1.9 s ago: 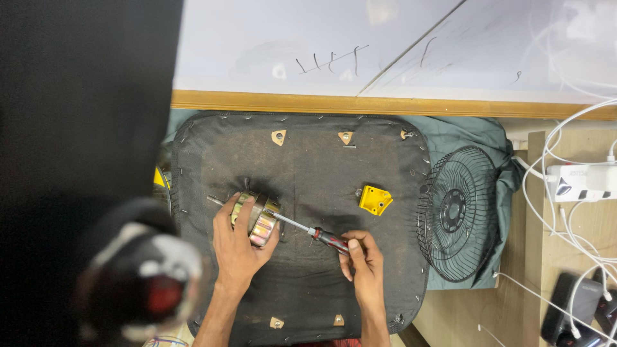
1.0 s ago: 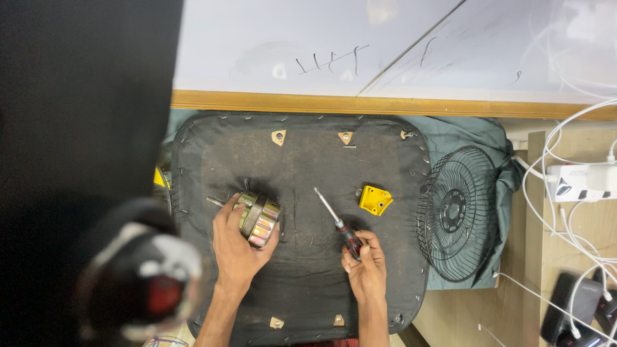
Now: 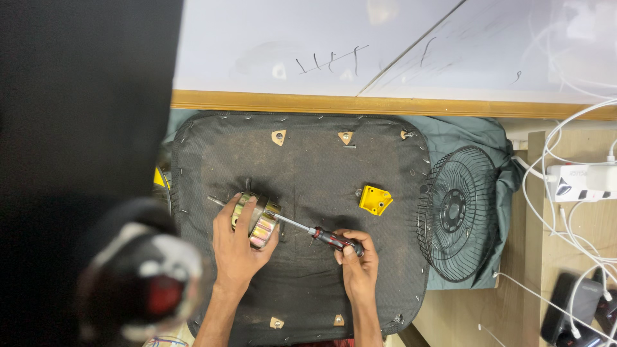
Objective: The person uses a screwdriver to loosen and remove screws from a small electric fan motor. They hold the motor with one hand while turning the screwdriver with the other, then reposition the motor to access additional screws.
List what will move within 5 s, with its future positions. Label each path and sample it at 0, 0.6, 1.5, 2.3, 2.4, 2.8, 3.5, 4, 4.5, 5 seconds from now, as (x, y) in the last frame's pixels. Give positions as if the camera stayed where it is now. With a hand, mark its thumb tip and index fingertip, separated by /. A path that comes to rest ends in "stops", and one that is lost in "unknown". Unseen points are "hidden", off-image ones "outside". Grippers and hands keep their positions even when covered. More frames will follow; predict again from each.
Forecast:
right hand: (347, 247)/(345, 236) (370, 249)/(365, 235) (362, 252)/(359, 230) (347, 258)/(355, 236) (344, 259)/(356, 238) (346, 263)/(362, 243) (346, 262)/(366, 242) (353, 245)/(363, 230) (348, 254)/(369, 232) (354, 253)/(365, 236)

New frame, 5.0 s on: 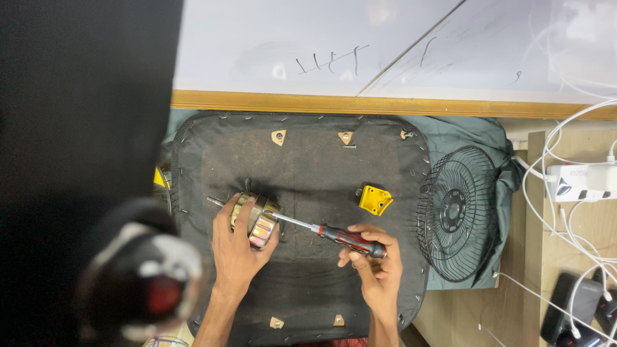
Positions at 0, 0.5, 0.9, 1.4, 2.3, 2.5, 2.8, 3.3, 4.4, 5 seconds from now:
right hand: (354, 253)/(365, 236) (358, 242)/(364, 228) (354, 239)/(364, 225) (350, 249)/(369, 230) (351, 252)/(367, 237) (353, 238)/(364, 225) (356, 240)/(367, 227) (360, 237)/(366, 225) (355, 253)/(368, 229) (356, 242)/(363, 230)

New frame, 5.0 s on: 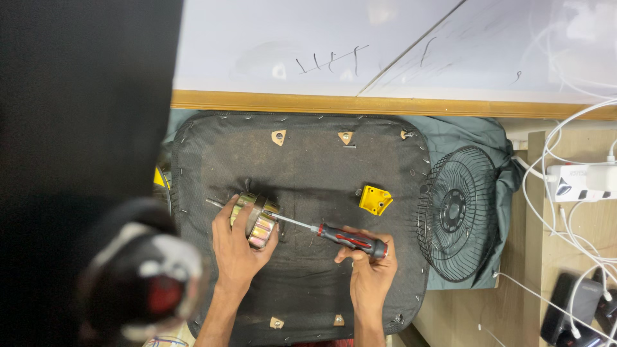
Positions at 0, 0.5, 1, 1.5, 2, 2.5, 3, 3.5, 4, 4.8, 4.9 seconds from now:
red and black screwdriver: (325, 231) (324, 233) (325, 229) (325, 229) (325, 228) (326, 228) (324, 233) (323, 265) (338, 247) (341, 242) (341, 242)
left hand: (275, 227)/(248, 203) (275, 227)/(246, 204) (275, 228)/(247, 203) (275, 228)/(247, 204) (275, 228)/(246, 204) (275, 229)/(246, 204) (275, 233)/(246, 205) (257, 255)/(233, 238) (269, 240)/(221, 216) (252, 234)/(219, 207) (251, 233)/(221, 207)
right hand: (355, 242)/(363, 230) (352, 241)/(353, 236) (348, 240)/(356, 229) (349, 239)/(360, 234) (347, 240)/(359, 223) (351, 254)/(364, 228) (345, 255)/(360, 232) (360, 271)/(360, 253) (375, 249)/(372, 240) stops

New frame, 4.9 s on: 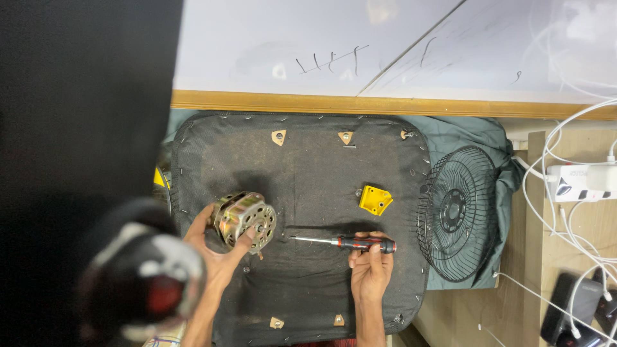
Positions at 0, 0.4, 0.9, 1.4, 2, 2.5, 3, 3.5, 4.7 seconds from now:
red and black screwdriver: (341, 242) (343, 243) (322, 257) (312, 252) (315, 249) (316, 247) stops
left hand: (251, 233)/(221, 207) (276, 226)/(235, 199) (235, 247)/(216, 215) (235, 247)/(218, 227) (238, 249)/(218, 231) (239, 249)/(220, 230) (239, 249)/(222, 232) (237, 247)/(215, 232) (243, 249)/(237, 245)
right hand: (378, 245)/(374, 235) (379, 246)/(374, 236) (364, 261)/(358, 246) (350, 258)/(347, 244) (346, 255)/(351, 237) (350, 252)/(357, 233) (350, 251)/(361, 225) (350, 248)/(360, 223) (360, 249)/(359, 228)

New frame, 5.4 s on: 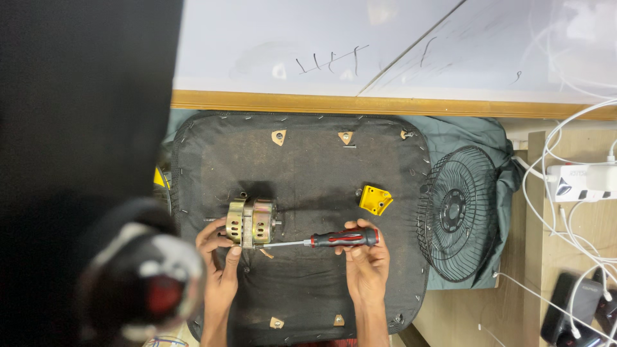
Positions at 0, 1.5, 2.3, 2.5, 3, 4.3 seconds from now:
red and black screwdriver: (316, 241) (316, 245) (315, 245) (316, 247) (316, 249) (317, 254)
left hand: (240, 246)/(229, 241) (242, 250)/(224, 221) (237, 242)/(225, 222) (240, 249)/(224, 223) (241, 250)/(226, 223) (243, 249)/(209, 218)
right hand: (354, 247)/(360, 223) (348, 253)/(361, 226) (352, 257)/(362, 228) (352, 256)/(361, 228) (353, 257)/(356, 234) (349, 267)/(355, 245)

